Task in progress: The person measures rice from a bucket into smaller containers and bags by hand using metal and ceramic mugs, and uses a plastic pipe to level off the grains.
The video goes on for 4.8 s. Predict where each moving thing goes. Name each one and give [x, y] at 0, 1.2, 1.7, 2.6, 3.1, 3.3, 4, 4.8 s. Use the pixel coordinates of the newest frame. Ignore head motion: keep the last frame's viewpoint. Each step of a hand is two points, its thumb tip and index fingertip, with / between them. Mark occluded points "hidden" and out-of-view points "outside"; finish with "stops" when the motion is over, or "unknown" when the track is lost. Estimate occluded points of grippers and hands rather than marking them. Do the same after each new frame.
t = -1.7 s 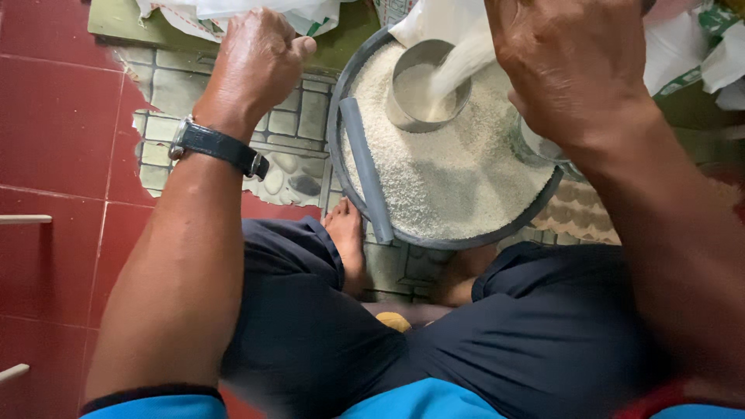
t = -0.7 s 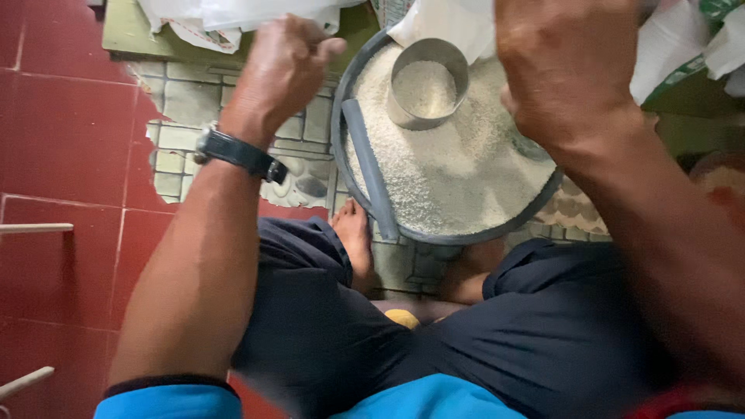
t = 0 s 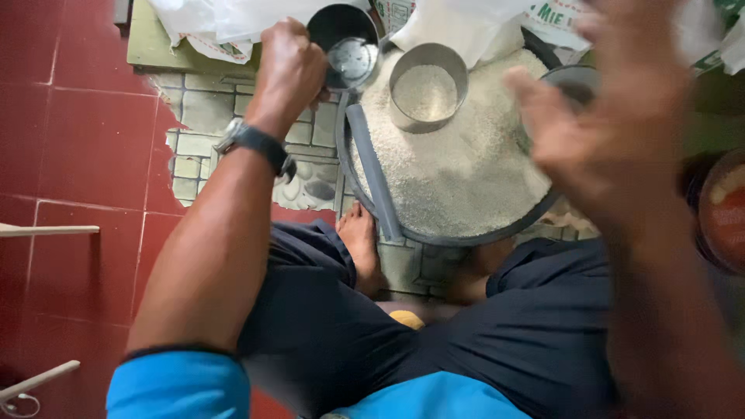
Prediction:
green and white patterned mug: [565, 93] [565, 93] [585, 112] [613, 133] [552, 126] [554, 127] [609, 117] [654, 99]
small dark metal cup: [345, 47] [361, 67] stops
left hand: [310, 57]/[324, 57] [339, 65]/[338, 78] [384, 94]/[374, 105] [468, 183]/[476, 145] [465, 179]/[466, 130] [468, 174]/[476, 122] [513, 184]/[505, 211] [542, 189]/[558, 193]
right hand: [507, 73]/outside [665, 132]/[658, 145] [593, 115]/[594, 155] [549, 172]/[556, 182] [498, 162]/[510, 174] [506, 161]/[517, 176] [587, 142]/[592, 169] [612, 130]/[615, 163]

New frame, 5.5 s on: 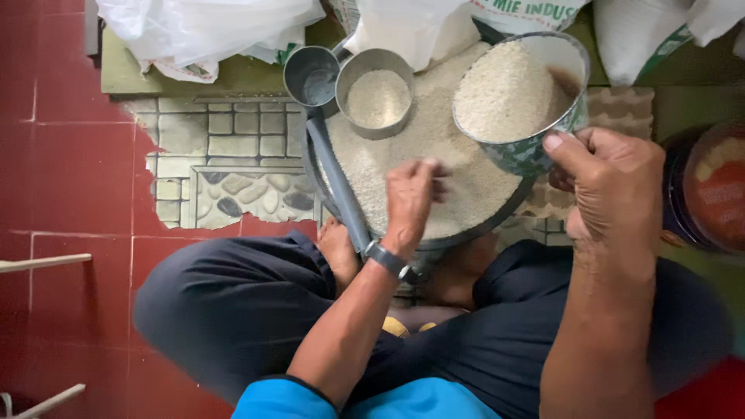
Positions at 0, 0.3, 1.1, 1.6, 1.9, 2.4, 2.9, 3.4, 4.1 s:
green and white patterned mug: [521, 100] [517, 106] [502, 99] [498, 65] [493, 56] [510, 43] [530, 24] [519, 24] [516, 22]
large metal measuring cup: [375, 93] [375, 93] [400, 99] [410, 100] [404, 103] [397, 107] stops
left hand: [433, 160]/[445, 170] [339, 108]/[344, 124] [389, 114]/[369, 123] [389, 117]/[385, 137] [392, 121]/[391, 151] [364, 90]/[364, 126] [319, 129]/[300, 159] [298, 98]/[282, 130] [296, 93]/[263, 117]
right hand: [552, 134]/[565, 167] [542, 140]/[579, 172] [526, 132]/[546, 168] [521, 106]/[565, 149] [510, 94]/[551, 136] [526, 73]/[575, 121] [545, 37]/[594, 107] [531, 50]/[574, 108] [523, 40]/[563, 100]

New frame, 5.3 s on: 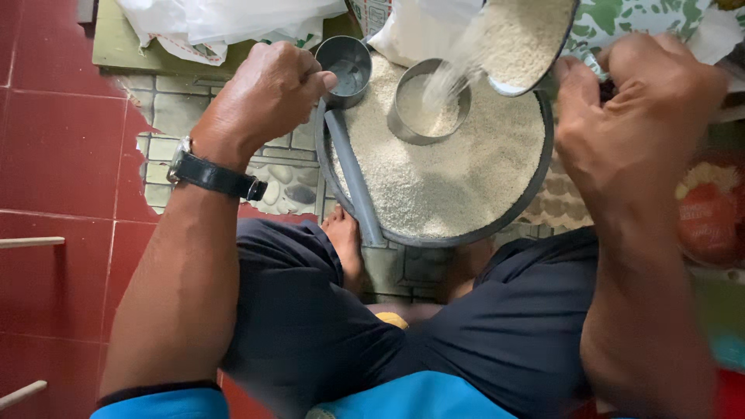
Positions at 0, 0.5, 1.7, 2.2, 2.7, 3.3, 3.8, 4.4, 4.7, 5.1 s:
green and white patterned mug: [576, 33] [590, 31] [561, 33] [564, 31] [562, 30] [557, 32] [547, 30] [548, 30] [539, 33] [541, 30]
left hand: [331, 74]/[300, 102] [328, 72]/[306, 102] [327, 74]/[303, 96] [324, 78]/[298, 99] [324, 76]/[302, 98] [323, 74]/[301, 96] [321, 75]/[292, 99] [324, 72]/[287, 99] stops
right hand: [568, 50]/[625, 108] [580, 40]/[633, 101] [553, 46]/[601, 101] [553, 50]/[601, 94] [547, 52]/[601, 96] [545, 47]/[600, 100] [537, 61]/[583, 90] [545, 52]/[594, 94] [526, 55]/[575, 92] [540, 51]/[583, 83]

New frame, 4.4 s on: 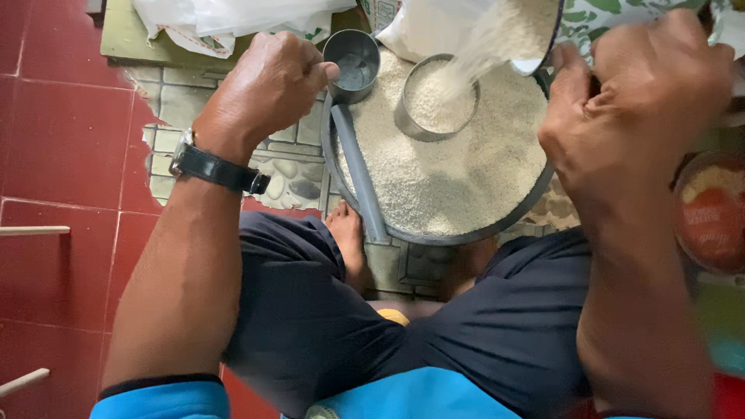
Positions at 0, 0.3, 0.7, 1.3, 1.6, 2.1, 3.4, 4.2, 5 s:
green and white patterned mug: [565, 23] [555, 27] [557, 24] [548, 25] [539, 26] [592, 35] [545, 118] stops
left hand: [334, 64]/[296, 90] [334, 64]/[295, 90] [333, 65]/[292, 88] [336, 65]/[292, 85] [332, 64]/[288, 83] [341, 64]/[303, 87] [316, 40]/[301, 70] [338, 56]/[329, 71] [340, 54]/[325, 76]
right hand: [560, 46]/[610, 89] [540, 49]/[590, 87] [555, 46]/[598, 78] [548, 43]/[588, 87] [538, 48]/[579, 85] [622, 38]/[642, 83] [562, 203]/[578, 195] [487, 152]/[490, 142] [424, 167]/[423, 168]

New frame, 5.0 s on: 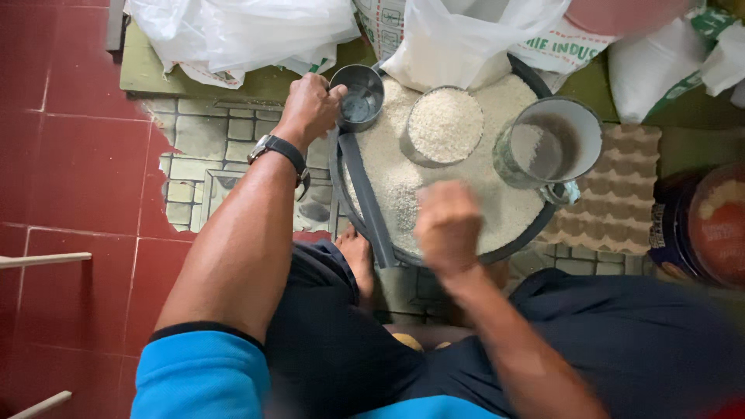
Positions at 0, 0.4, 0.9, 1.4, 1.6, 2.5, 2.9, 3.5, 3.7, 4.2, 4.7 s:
gray plastic pipe: [367, 199] [363, 190] [403, 207] [425, 156] [428, 149] [470, 143] [485, 143] [370, 207] [369, 204] [384, 217] [384, 217]
white plastic bag of rice: [454, 42] [454, 42] [454, 42] [454, 42] [454, 42] [454, 42] [454, 42] [454, 42] [454, 42] [454, 42] [476, 8]
left hand: [345, 88]/[331, 110] [341, 94]/[335, 113] [336, 81]/[328, 108] [402, 87]/[397, 113] [409, 91]/[400, 115] [474, 82]/[423, 95] [493, 83]/[435, 92] [333, 98]/[317, 127] [329, 97]/[313, 128] [336, 83]/[327, 104] outside/[419, 12]
right hand: [429, 197]/[428, 199] [362, 230]/[374, 218] [417, 256]/[426, 249] [432, 210]/[445, 186] [432, 204]/[445, 184] [458, 197]/[467, 202] [468, 198]/[480, 197] [379, 240]/[386, 240] [377, 237]/[385, 237] [448, 180]/[448, 185] outside/[544, 5]

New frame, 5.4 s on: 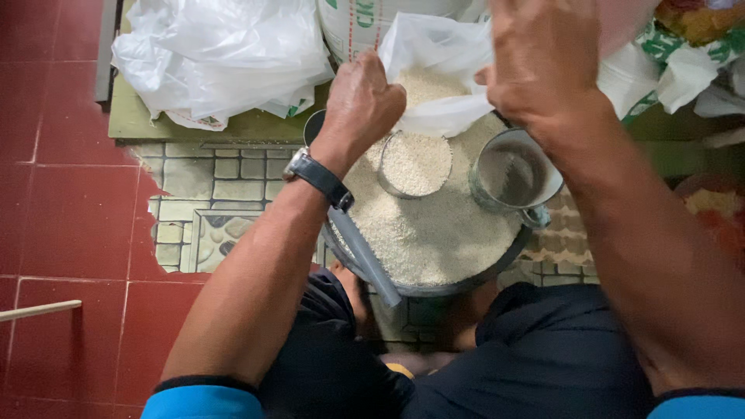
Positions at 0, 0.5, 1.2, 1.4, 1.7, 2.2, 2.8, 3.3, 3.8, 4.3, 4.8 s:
large metal measuring cup: [414, 164] [414, 164] [414, 164] [414, 164] [414, 164] [418, 160] [424, 173] [426, 197] [431, 202] [530, 183] [646, 46]
white plastic bag of rice: [436, 74] [449, 70] [453, 75] [449, 76] [445, 75] [442, 74] [442, 74] [442, 74] [442, 74] [442, 74] [452, 66]
left hand: [377, 93]/[380, 85] [382, 90]/[386, 88] [373, 48]/[381, 24] [372, 50]/[384, 40] [382, 37]/[381, 51] [390, 147]/[389, 158] [386, 163]/[379, 170] [381, 174]/[384, 183] [392, 188]/[396, 194] [381, 54]/[359, 88] [420, 52]/[403, 34]
right hand: [473, 75]/[496, 6] [468, 25]/[475, 41] [502, 139]/[479, 126] [443, 206]/[455, 217] [426, 192]/[439, 188] [442, 175]/[437, 198] [455, 185]/[448, 200] [461, 214]/[445, 194] [462, 216]/[457, 203] [585, 215]/[556, 169] outside/[689, 10]

